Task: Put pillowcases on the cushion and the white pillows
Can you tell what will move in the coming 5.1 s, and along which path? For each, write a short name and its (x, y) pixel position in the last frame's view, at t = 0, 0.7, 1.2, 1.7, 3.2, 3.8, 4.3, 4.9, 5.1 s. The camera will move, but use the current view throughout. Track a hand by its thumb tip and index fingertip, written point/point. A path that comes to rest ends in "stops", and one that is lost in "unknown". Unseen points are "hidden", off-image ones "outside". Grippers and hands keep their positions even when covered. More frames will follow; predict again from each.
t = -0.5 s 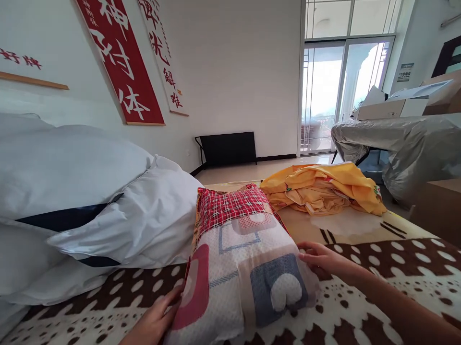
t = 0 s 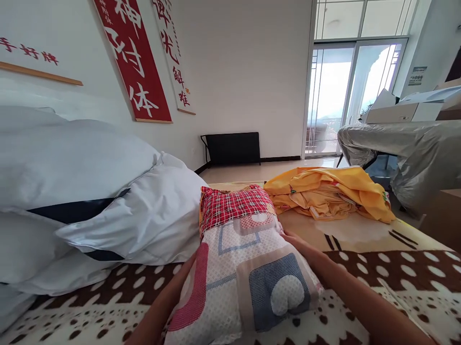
red plaid pillowcase: (235, 206) (239, 214) (242, 216) (242, 212) (237, 216) (243, 215) (244, 214) (243, 206) (245, 206)
patterned white, pink and blue cushion: (241, 273) (260, 274) (261, 265) (262, 258) (245, 269) (258, 265) (262, 258) (266, 250) (255, 253)

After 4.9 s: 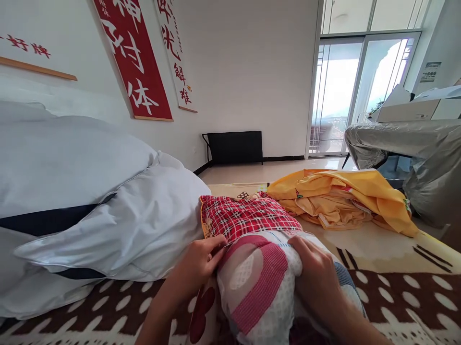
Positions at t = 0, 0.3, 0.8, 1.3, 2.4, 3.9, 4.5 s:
red plaid pillowcase: (245, 217) (247, 218) (247, 222) (244, 225) (236, 240) (250, 215) (256, 220)
patterned white, pink and blue cushion: (274, 280) (260, 280) (264, 280) (267, 287) (266, 316) (261, 273) (271, 270)
left hand: (229, 246)/(229, 256) (240, 241)/(238, 252) (235, 264)/(222, 279) (241, 264)/(249, 253) (283, 280)/(285, 286) (236, 238)/(239, 242) (245, 260)/(250, 263)
right hand: (298, 262)/(290, 260) (270, 282)/(264, 297) (263, 290)/(262, 279) (292, 257)/(303, 263) (267, 291)/(267, 298) (261, 283)/(244, 272) (275, 254)/(265, 248)

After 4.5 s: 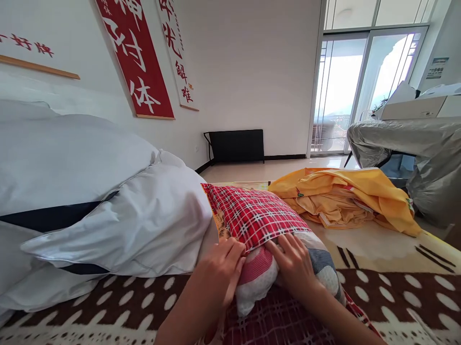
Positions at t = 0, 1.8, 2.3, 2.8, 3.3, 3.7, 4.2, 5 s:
red plaid pillowcase: (256, 218) (245, 227) (243, 225) (237, 232) (237, 233) (243, 228) (247, 225) (248, 230)
patterned white, pink and blue cushion: (270, 268) (260, 290) (259, 286) (242, 304) (254, 311) (258, 290) (258, 283) (264, 275)
left hand: (244, 257)/(249, 261) (256, 260)/(260, 264) (229, 256)/(234, 261) (256, 256)/(266, 254) (267, 267)/(282, 264) (239, 259)/(250, 261) (229, 259)/(246, 246) (223, 281)/(232, 282)
right hand: (274, 252)/(265, 246) (269, 294)/(253, 273) (280, 328)/(274, 261) (249, 291)/(244, 268) (271, 271)/(261, 263) (296, 281)/(286, 258) (255, 280)/(241, 271) (263, 273)/(247, 269)

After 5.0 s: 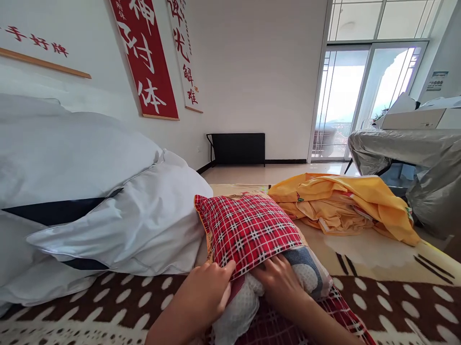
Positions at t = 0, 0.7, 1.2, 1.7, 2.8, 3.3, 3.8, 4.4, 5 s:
red plaid pillowcase: (249, 232) (248, 237) (246, 232) (249, 232) (246, 234) (247, 237) (252, 234) (254, 221) (260, 225)
patterned white, pink and blue cushion: (263, 278) (259, 290) (249, 282) (250, 280) (255, 272) (261, 277) (261, 270) (264, 240) (285, 244)
left hand: (222, 282)/(230, 284) (220, 244)/(212, 249) (221, 237)/(220, 221) unknown
right hand: (262, 276)/(246, 271) (291, 266)/(284, 221) (284, 259)/(279, 222) (297, 265)/(304, 261) (273, 270)/(269, 250) (283, 266)/(279, 264) (248, 336)/(239, 320) (264, 277)/(252, 243) (260, 278)/(255, 250)

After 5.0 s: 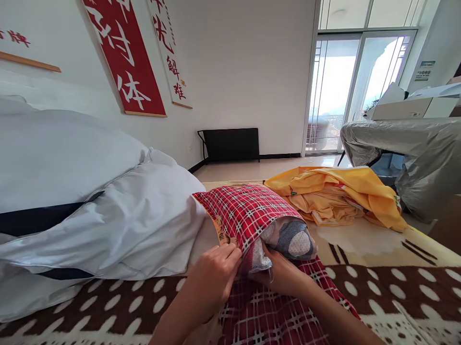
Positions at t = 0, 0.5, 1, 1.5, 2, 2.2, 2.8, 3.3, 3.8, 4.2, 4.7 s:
red plaid pillowcase: (251, 222) (246, 225) (244, 229) (241, 227) (240, 237) (239, 237) (240, 248) (241, 237) (252, 263) stops
patterned white, pink and blue cushion: (277, 240) (275, 239) (267, 263) (260, 250) (272, 248) (282, 252) (272, 249) (264, 247) (251, 233) (256, 232) (259, 234)
left hand: (233, 261)/(237, 272) (235, 273)/(238, 281) (252, 251)/(257, 245) (241, 242)/(247, 239) (255, 259)/(263, 259) (263, 267)/(268, 273) (285, 302)/(281, 314) (244, 253)/(251, 252) (218, 244)/(230, 218) (214, 246)/(228, 221) (214, 247)/(229, 222)
right hand: (252, 275)/(246, 248) (252, 287)/(242, 254) (279, 306)/(277, 298) (248, 301)/(249, 278) (251, 282)/(245, 268) (251, 278)/(244, 274) (265, 276)/(255, 288) (253, 267)/(248, 250) (267, 250)/(260, 230) (254, 280)/(245, 263) (259, 265)/(263, 259)

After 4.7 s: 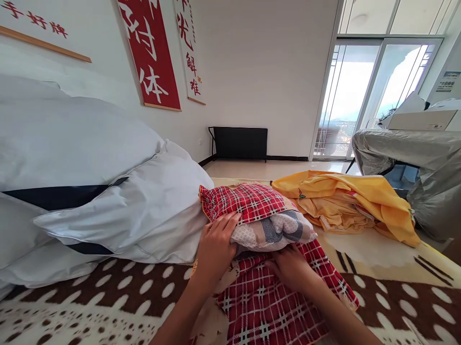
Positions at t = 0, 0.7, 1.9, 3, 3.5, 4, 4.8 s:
patterned white, pink and blue cushion: (270, 232) (272, 241) (265, 245) (265, 245) (265, 245) (265, 245) hidden
left hand: (227, 239)/(241, 216) (243, 256)/(254, 229) (229, 266)/(230, 269) (230, 259)/(228, 268) (222, 272)/(210, 287) (219, 250)/(204, 262) (242, 254)/(240, 258)
right hand: (267, 263)/(270, 257) (289, 251)/(288, 257) (313, 244)/(300, 240) (291, 256)/(304, 261) (309, 256)/(310, 255) (301, 241)/(305, 246) (295, 244)/(294, 242)

